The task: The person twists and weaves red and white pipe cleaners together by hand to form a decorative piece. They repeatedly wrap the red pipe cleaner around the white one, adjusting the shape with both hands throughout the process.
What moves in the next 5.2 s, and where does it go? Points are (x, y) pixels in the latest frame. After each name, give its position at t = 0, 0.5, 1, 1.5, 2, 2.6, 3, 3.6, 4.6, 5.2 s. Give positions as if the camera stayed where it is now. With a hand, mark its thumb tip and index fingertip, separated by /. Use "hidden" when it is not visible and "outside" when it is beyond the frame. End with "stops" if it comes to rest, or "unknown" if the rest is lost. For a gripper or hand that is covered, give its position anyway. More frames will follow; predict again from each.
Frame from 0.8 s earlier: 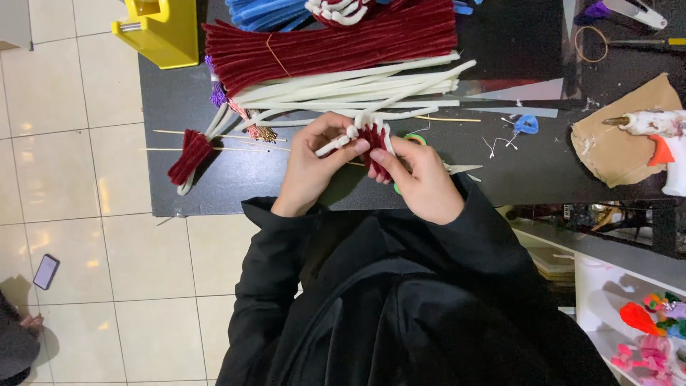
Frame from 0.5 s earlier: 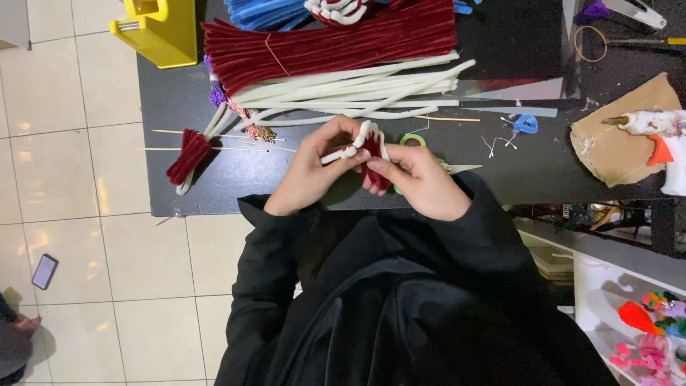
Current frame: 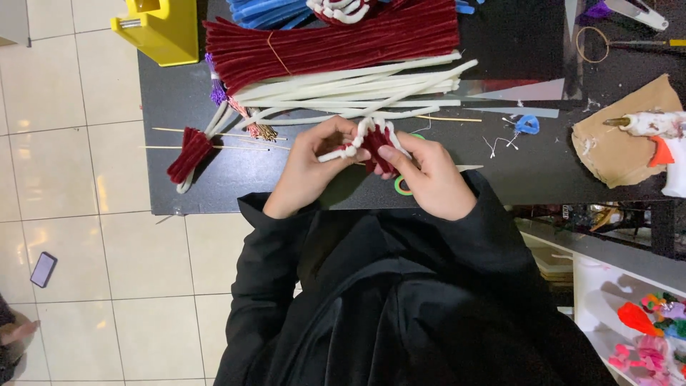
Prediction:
red and white pipe cleaner petal: (374, 139) (370, 138) (359, 131) (374, 124) (377, 124) (370, 129) (369, 131) (372, 129) (381, 123) (378, 126)
left hand: (371, 156)/(366, 140) (372, 157)/(367, 138) (367, 135)/(360, 132) (361, 127)/(364, 118) (361, 134)/(367, 124) (364, 137)/(367, 129) (362, 140)/(360, 135) (369, 134)/(360, 125) (367, 135)/(371, 129) (358, 146)/(366, 149)
right hand: (379, 146)/(379, 166) (385, 142)/(376, 159) (369, 142)/(373, 156) (382, 139)/(375, 163) (387, 134)/(381, 152) (382, 138)/(367, 131) (378, 140)/(370, 154) (375, 141)/(373, 163) (387, 139)/(381, 159) (382, 148)/(380, 171)

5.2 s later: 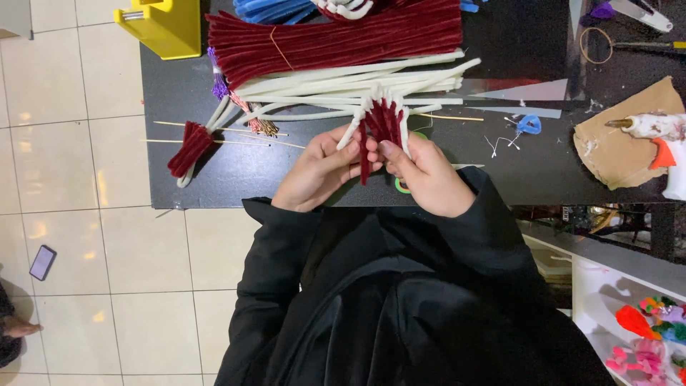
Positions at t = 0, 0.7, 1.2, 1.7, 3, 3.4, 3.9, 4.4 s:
red and white pipe cleaner petal: (381, 122) (379, 119) (382, 118) (376, 128) (369, 147) (369, 147) (359, 154) (347, 152)
left hand: (360, 142)/(368, 145) (377, 131)/(369, 121) (380, 131)/(372, 124) (367, 138)/(383, 143) (353, 140)/(377, 113) (349, 145)/(372, 151) (388, 160)/(405, 157) (369, 149)/(375, 155)
right hand: (384, 144)/(382, 167) (378, 132)/(381, 141) (377, 143)/(380, 165) (376, 150)/(380, 176) (375, 157)/(378, 186) (364, 162)/(368, 192) (366, 171)/(374, 194) (375, 166)/(356, 162)

